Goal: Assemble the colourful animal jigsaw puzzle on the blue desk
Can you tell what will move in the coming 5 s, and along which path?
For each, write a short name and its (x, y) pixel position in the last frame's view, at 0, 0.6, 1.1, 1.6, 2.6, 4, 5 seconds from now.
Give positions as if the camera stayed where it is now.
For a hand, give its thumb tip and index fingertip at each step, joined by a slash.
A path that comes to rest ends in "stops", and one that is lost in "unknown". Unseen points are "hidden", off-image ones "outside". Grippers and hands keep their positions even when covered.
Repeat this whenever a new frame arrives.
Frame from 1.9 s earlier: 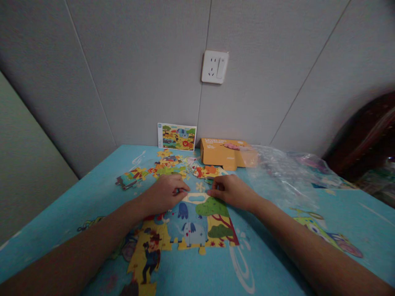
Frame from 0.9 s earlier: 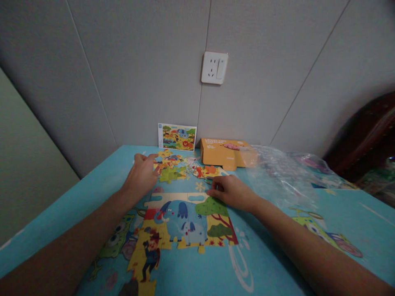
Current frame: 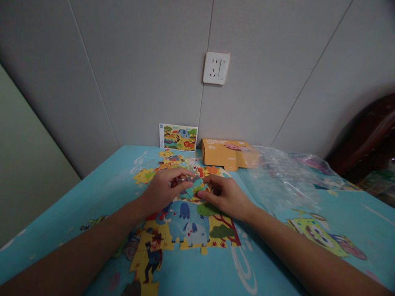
teal puzzle piece with red stripes: (197, 188) (210, 174) (204, 182) (201, 185) (201, 190) (208, 179) (204, 189)
yellow puzzle piece with green patch: (144, 176) (144, 176) (144, 176) (144, 176) (158, 174) (182, 175) (187, 193)
left hand: (192, 183)/(193, 178) (184, 184)/(194, 173) (189, 177)/(183, 174) (174, 170)/(176, 170) (163, 165)/(160, 166) (187, 178)/(184, 169) (185, 177)/(186, 178)
right hand: (198, 194)/(203, 193) (214, 174)/(217, 181) (206, 182)/(211, 184) (205, 185)/(215, 192) (204, 189)/(215, 194) (210, 177)/(213, 183) (200, 193)/(203, 195)

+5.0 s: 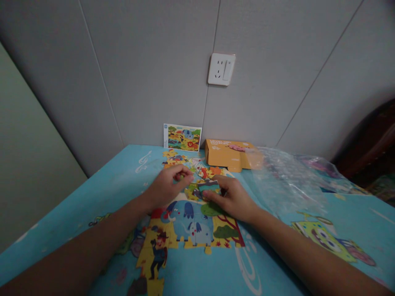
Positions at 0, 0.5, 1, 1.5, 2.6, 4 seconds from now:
teal puzzle piece with red stripes: (209, 189) (210, 188) (210, 190) (209, 191) (209, 197) (208, 198)
yellow puzzle piece with orange pattern: hidden (169, 168) (168, 154) (195, 179) hidden hidden
left hand: (190, 177)/(190, 178) (170, 168)/(171, 165) (163, 157)/(162, 151) (189, 182)/(188, 188) (179, 177)/(175, 169) (182, 180)/(181, 171)
right hand: (204, 193)/(207, 195) (206, 190)/(206, 190) (205, 193)/(204, 191) (204, 194)/(204, 193) (203, 203)/(198, 199) (204, 202)/(202, 203)

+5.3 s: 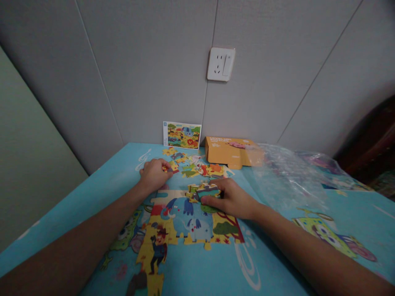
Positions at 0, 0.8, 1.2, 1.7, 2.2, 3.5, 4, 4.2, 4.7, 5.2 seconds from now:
yellow and dark red puzzle piece: (172, 167) (188, 191) (187, 192) (189, 191) hidden hidden hidden hidden hidden hidden
grey-blue and yellow puzzle piece: (178, 156) (178, 156) (178, 157) (186, 164) (197, 179) hidden hidden hidden hidden hidden
purple, cream and orange puzzle piece: hidden hidden hidden hidden (180, 161) (180, 161) (180, 161) (173, 165) (171, 157) (180, 181)
left hand: (171, 173)/(168, 168) (177, 167)/(171, 157) (183, 162)/(173, 156) (183, 175)/(179, 170) (190, 189)/(189, 193) unknown

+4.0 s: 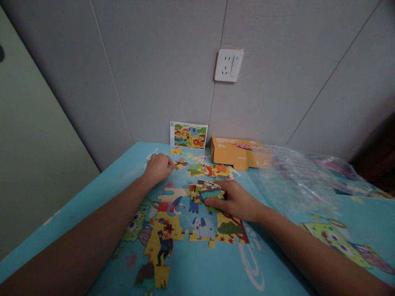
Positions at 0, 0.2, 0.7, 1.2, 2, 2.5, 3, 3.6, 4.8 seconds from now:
teal puzzle piece with red stripes: (211, 195) (212, 195) (211, 195) (212, 195) (214, 191) (218, 182) (215, 188) (213, 181) hidden
purple, cream and orange puzzle piece: (181, 164) (181, 164) (180, 156) (189, 179) (191, 188) (191, 192) (197, 204) hidden (206, 187)
left hand: (174, 165)/(171, 166) (173, 165)/(171, 167) (177, 157)/(178, 155) (190, 170)/(192, 167) (192, 177)/(197, 176) (192, 178)/(197, 176) (206, 199)/(209, 187) (208, 182)/(209, 174) (202, 187)/(202, 187)
right hand: (207, 201)/(209, 201) (207, 201)/(209, 200) (207, 201)/(207, 199) (207, 201)/(211, 201) (207, 195)/(211, 196) (212, 184)/(217, 190) (208, 191)/(207, 188) (208, 193)/(206, 178) (212, 182)/(217, 181)

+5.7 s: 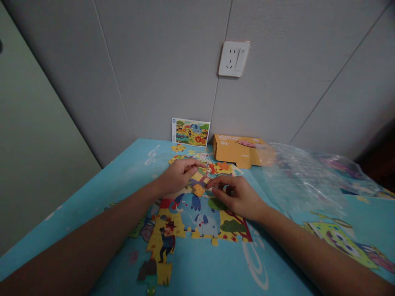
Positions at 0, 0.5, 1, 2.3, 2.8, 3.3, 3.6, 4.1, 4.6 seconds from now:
purple, cream and orange puzzle piece: (200, 183) (198, 192) (199, 195) (146, 215) (145, 218) (153, 216) (175, 171) (184, 171) hidden
left hand: (198, 169)/(205, 170) (201, 179)/(205, 181) (202, 183)/(204, 185) (149, 204)/(152, 204) (152, 208)/(152, 203) (161, 205)/(159, 201) (177, 163)/(174, 164) (191, 179)/(191, 170) (185, 168)/(187, 163)
right hand: (214, 191)/(207, 190) (214, 194)/(206, 192) (214, 197)/(208, 198) (213, 195)/(209, 198) (213, 196)/(208, 199) (213, 196)/(209, 199) (217, 188)/(212, 191) (222, 177)/(222, 168) (222, 178)/(223, 170)

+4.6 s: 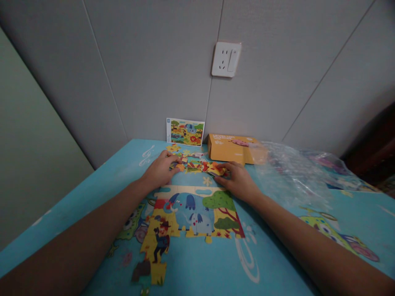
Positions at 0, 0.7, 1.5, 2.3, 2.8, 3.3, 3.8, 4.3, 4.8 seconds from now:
orange and yellow puzzle piece: (217, 169) (200, 171) (199, 173) hidden hidden hidden hidden hidden hidden
red and yellow grass puzzle piece: hidden hidden hidden (210, 167) (209, 169) (206, 172) (197, 183) stops
left hand: (180, 168)/(182, 163) (199, 184)/(205, 176) (198, 183)/(205, 175) (176, 163)/(176, 154) (184, 162)/(188, 158) (198, 181)/(205, 168) unknown
right hand: (217, 177)/(217, 169) (204, 188)/(211, 183) (203, 189)/(212, 185) (220, 175)/(218, 168) (215, 176)/(217, 175) (207, 179)/(211, 168) (205, 184)/(204, 180) stops

